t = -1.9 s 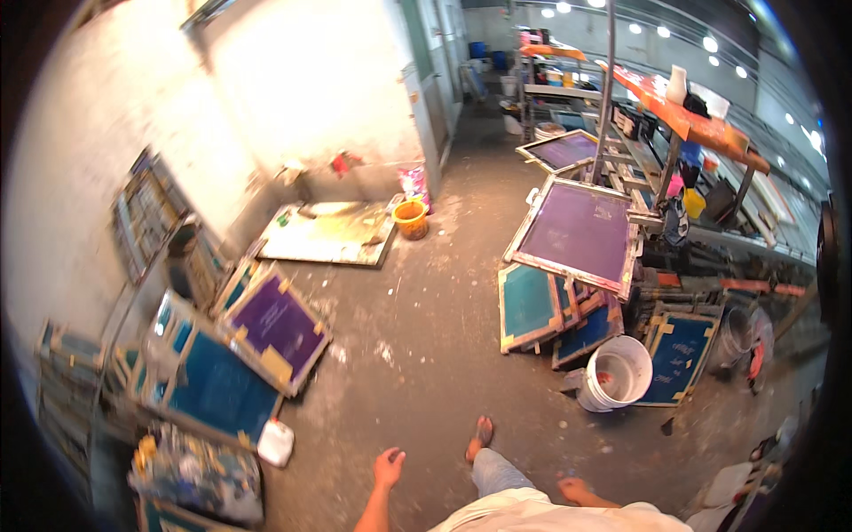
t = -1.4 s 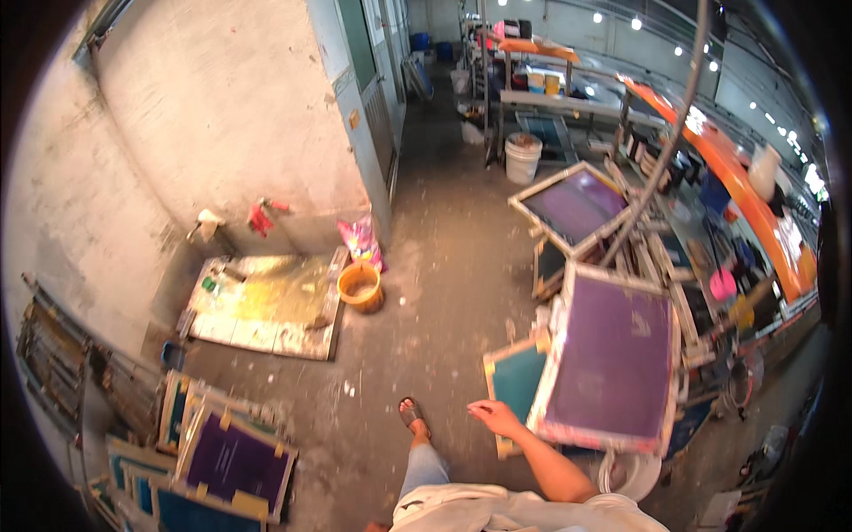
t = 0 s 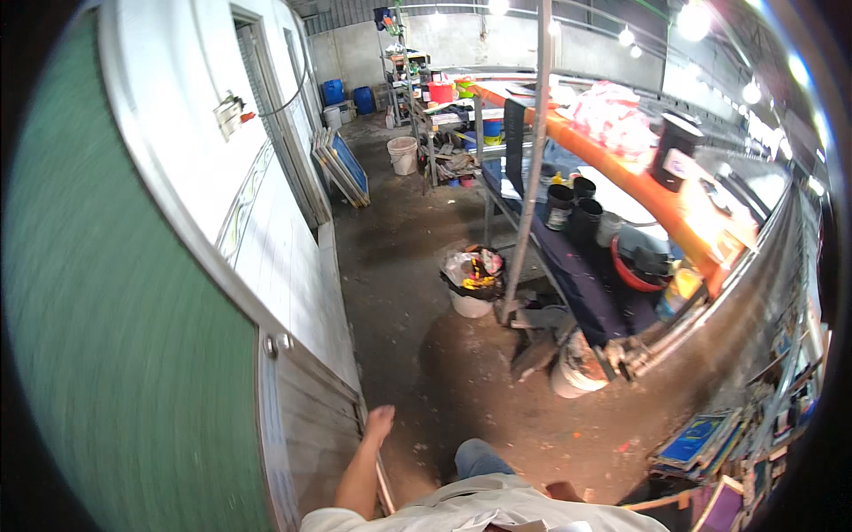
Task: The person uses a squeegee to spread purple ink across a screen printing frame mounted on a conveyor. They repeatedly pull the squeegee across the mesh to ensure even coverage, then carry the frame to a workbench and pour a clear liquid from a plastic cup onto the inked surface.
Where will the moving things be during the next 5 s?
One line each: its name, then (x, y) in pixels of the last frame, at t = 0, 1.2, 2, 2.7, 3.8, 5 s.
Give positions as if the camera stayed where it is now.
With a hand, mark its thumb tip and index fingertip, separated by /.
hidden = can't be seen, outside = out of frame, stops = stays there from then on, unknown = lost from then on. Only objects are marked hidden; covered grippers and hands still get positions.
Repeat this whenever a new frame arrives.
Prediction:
translucent plastic cup: hidden (557, 88) (480, 75) (443, 248) outside hidden
white plastic spatula: hidden (553, 82) (465, 73) (435, 193) hidden hidden
left hand: (393, 409)/(395, 415) (539, 93)/(548, 89) (473, 83)/(478, 75) (424, 246)/(463, 246) outside unknown
right hand: (546, 486)/(543, 490) (454, 254)/(456, 262) (411, 263)/(410, 267) (415, 197)/(428, 189) unknown

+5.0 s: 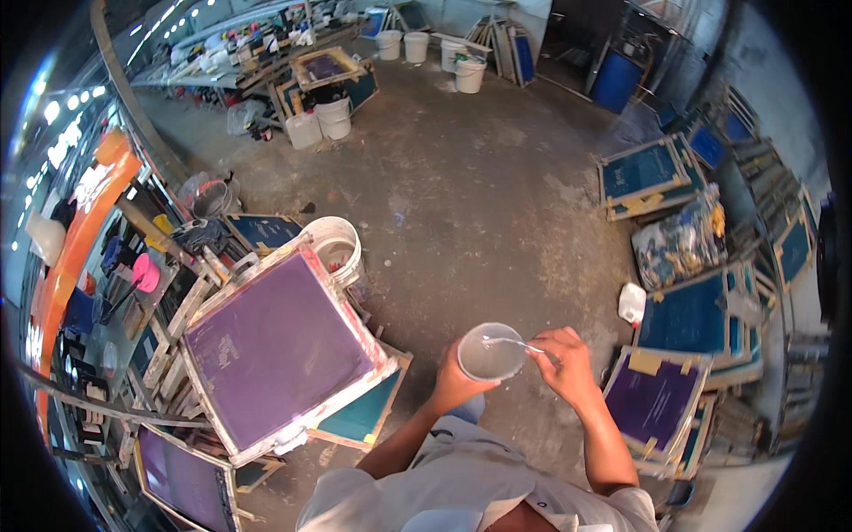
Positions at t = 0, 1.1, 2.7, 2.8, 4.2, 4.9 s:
translucent plastic cup: (491, 352) (356, 82) (307, 48) (307, 46) (300, 68) (289, 70)
white plastic spatula: (514, 343) (369, 61) (320, 44) (320, 43) (310, 53) (344, 83)
left hand: (495, 380)/(472, 332) (366, 89)/(345, 82) (298, 53)/(308, 43) (298, 50)/(308, 41) (307, 71)/(291, 71) (298, 70)/(286, 73)
right hand: (532, 348)/(531, 340) (384, 59)/(383, 59) (326, 44)/(326, 44) (325, 42)/(325, 42) (318, 54)/(316, 52) (354, 81)/(355, 84)

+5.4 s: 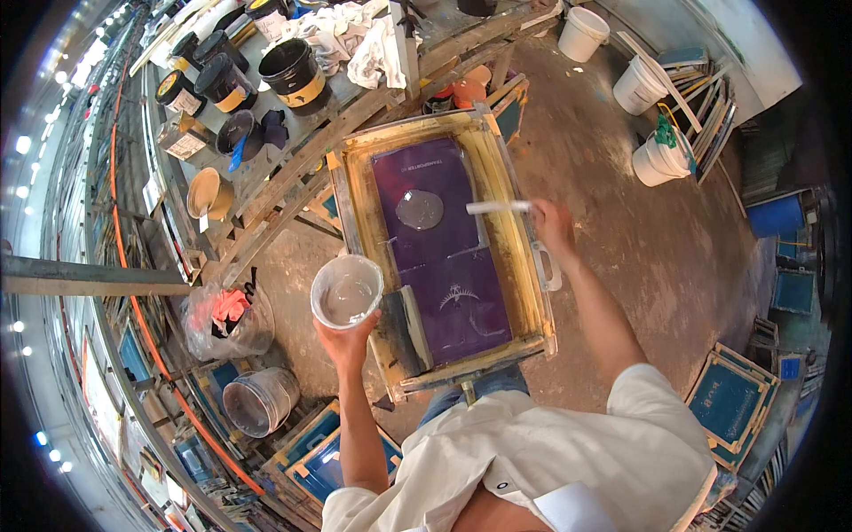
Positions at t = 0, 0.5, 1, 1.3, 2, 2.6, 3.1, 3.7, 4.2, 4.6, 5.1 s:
translucent plastic cup: (346, 293) (339, 304) (333, 300) (349, 287) (377, 263) (427, 228) (400, 225) (401, 210) (343, 278) (387, 258) (413, 210)
white plastic spatula: (499, 206) (479, 142) (479, 152) (487, 193) (474, 253) (454, 230) (489, 228) (460, 233) (473, 235) (439, 240) (443, 227)
left hand: (376, 311)/(330, 288) (372, 324)/(327, 306) (368, 318)/(319, 299) (376, 308)/(331, 281) (396, 284)/(349, 254) (428, 251)/(399, 213) (410, 253)/(371, 213) (408, 238)/(365, 201) (368, 299)/(314, 282) (402, 281)/(360, 248) (443, 231)/(405, 200)
right hand: (531, 208)/(530, 203) (509, 142)/(508, 141) (505, 172)/(505, 174) (516, 206)/(517, 208) (472, 280)/(474, 287) (483, 252)/(484, 248) (527, 254)/(526, 250) (491, 243)/(497, 245) (494, 250)/(497, 254) (474, 246)/(473, 245) (507, 247)/(507, 219)

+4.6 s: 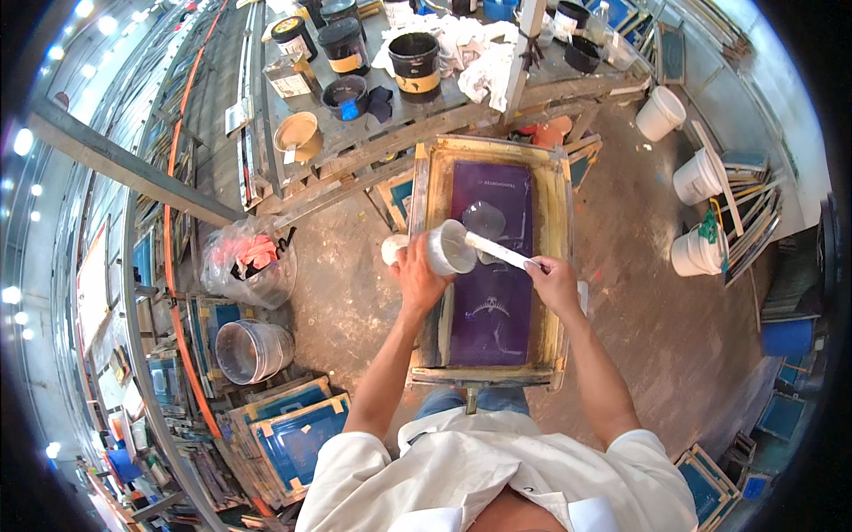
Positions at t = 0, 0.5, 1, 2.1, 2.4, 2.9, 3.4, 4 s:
translucent plastic cup: (449, 249) (490, 213) (561, 92) (547, 52) (547, 52) (547, 52) hidden hidden
white plastic spatula: (498, 250) (509, 238) (582, 103) (568, 56) (568, 56) (568, 56) hidden hidden
wooden screen frame with purple mesh and handle: (489, 261) (489, 261) (489, 261) (489, 261) (485, 265) (501, 312) (450, 517) outside
wooden-handled squeegee: (431, 332) (431, 332) (431, 332) (431, 332) (430, 322) (450, 385) outside outside
left hand: (450, 276)/(426, 233) (506, 242)/(482, 204) (578, 113)/(550, 85) (382, 287)/(373, 294) (419, 320)/(393, 328) (435, 381)/(411, 383) outside outside
right hand: (525, 265)/(524, 265) (556, 273)/(564, 249) (626, 326)/(627, 319) (602, 282)/(597, 280) (568, 278)/(567, 274) (583, 304)/(577, 298) (501, 469)/(488, 459) outside

